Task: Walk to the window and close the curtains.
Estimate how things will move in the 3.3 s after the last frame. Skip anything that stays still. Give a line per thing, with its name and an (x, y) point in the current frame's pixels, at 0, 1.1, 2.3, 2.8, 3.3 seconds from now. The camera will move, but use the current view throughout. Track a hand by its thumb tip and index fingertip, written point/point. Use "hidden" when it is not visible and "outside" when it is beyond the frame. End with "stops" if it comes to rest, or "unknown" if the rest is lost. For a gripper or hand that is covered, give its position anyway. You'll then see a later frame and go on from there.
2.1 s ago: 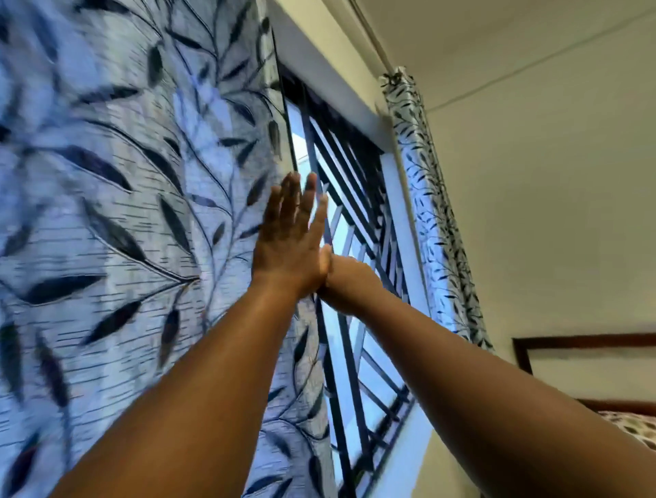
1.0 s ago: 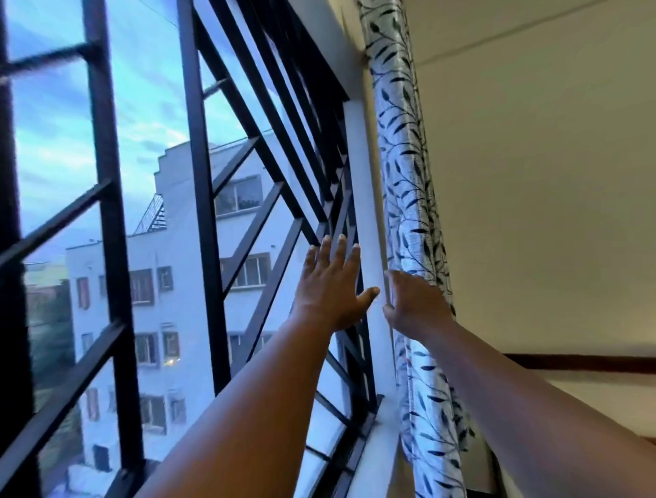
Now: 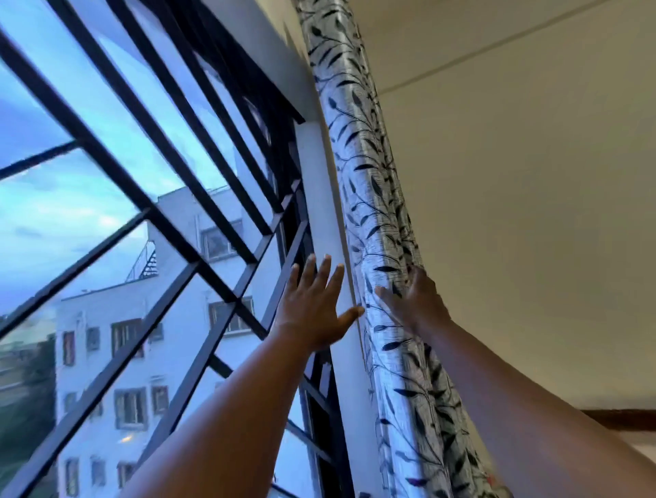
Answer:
leaf-patterned curtain panel: (377, 236) (350, 259) (271, 217) outside hidden
left hand: (364, 297)/(342, 251) (354, 253)/(342, 215) (189, 156)/(204, 140) unknown
right hand: (381, 281)/(411, 264) (357, 276)/(369, 267) (182, 218)/(181, 199) unknown

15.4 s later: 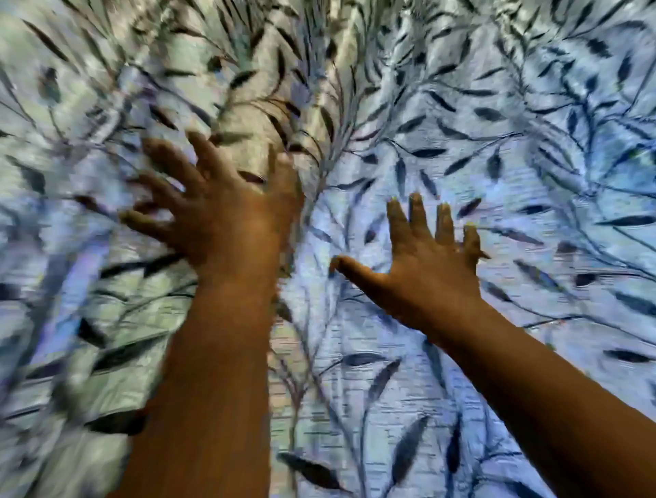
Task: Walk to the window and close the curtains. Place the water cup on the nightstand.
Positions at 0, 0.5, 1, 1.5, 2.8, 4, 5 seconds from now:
left hand: (278, 179)/(189, 154) (283, 243)/(209, 210) (223, 307)/(171, 258) (156, 391)/(123, 327) unknown
right hand: (337, 261)/(392, 192) (278, 278)/(341, 217) (190, 346)/(257, 279) (139, 448)/(245, 356) unknown

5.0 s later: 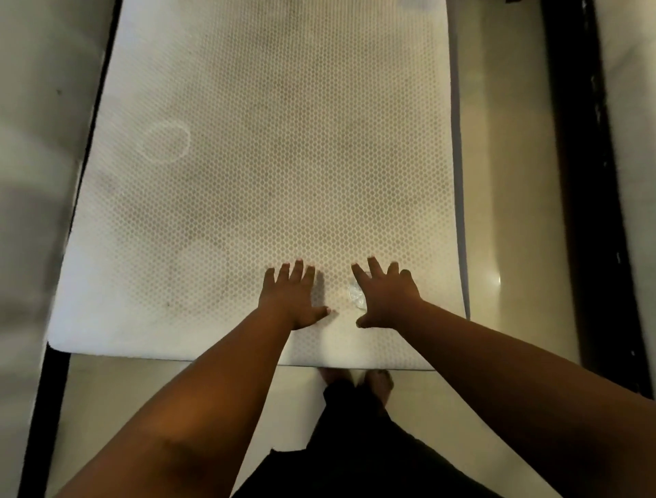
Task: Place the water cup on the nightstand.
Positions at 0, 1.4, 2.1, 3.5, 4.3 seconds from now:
clear glass cup: (358, 295) (595, 172) (615, 32) outside outside
left hand: (329, 304)/(308, 260) (554, 195)/(496, 157) (570, 42)/(525, 6) outside outside
right hand: (358, 321)/(356, 261) (616, 188)/(584, 147) (630, 50)/(602, 15) outside outside

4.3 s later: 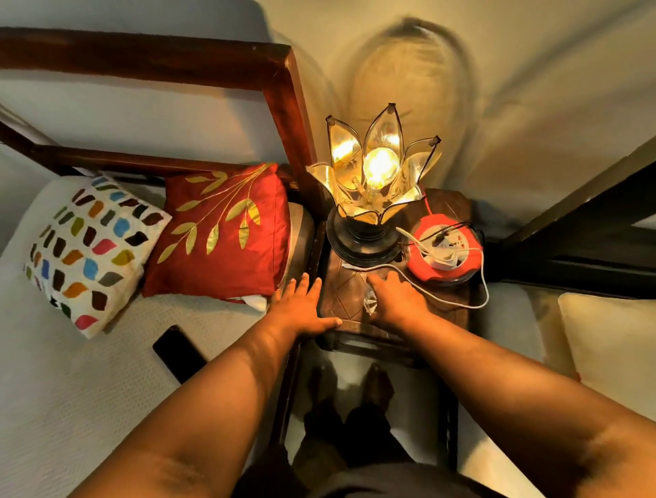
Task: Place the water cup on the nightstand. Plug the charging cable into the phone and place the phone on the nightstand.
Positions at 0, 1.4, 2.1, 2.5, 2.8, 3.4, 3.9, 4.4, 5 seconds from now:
clear glass cup: (372, 302) (383, 293) stops
white charging cable: (451, 303) (468, 300) (452, 271) (501, 255) (569, 194) hidden hidden (225, 488) (323, 374)
left hand: (340, 319)/(317, 275) (331, 312)/(313, 274) (345, 298)/(326, 254) (352, 293)/(334, 242) (341, 292)/(324, 234) (266, 334)/(243, 264) (84, 460)/(64, 411) (152, 440)/(142, 429) (183, 358)/(175, 376)
right hand: (368, 317)/(368, 278) (413, 284)/(410, 280) (458, 274)/(459, 277) (510, 248)/(510, 256) (565, 192)/(559, 198) unknown

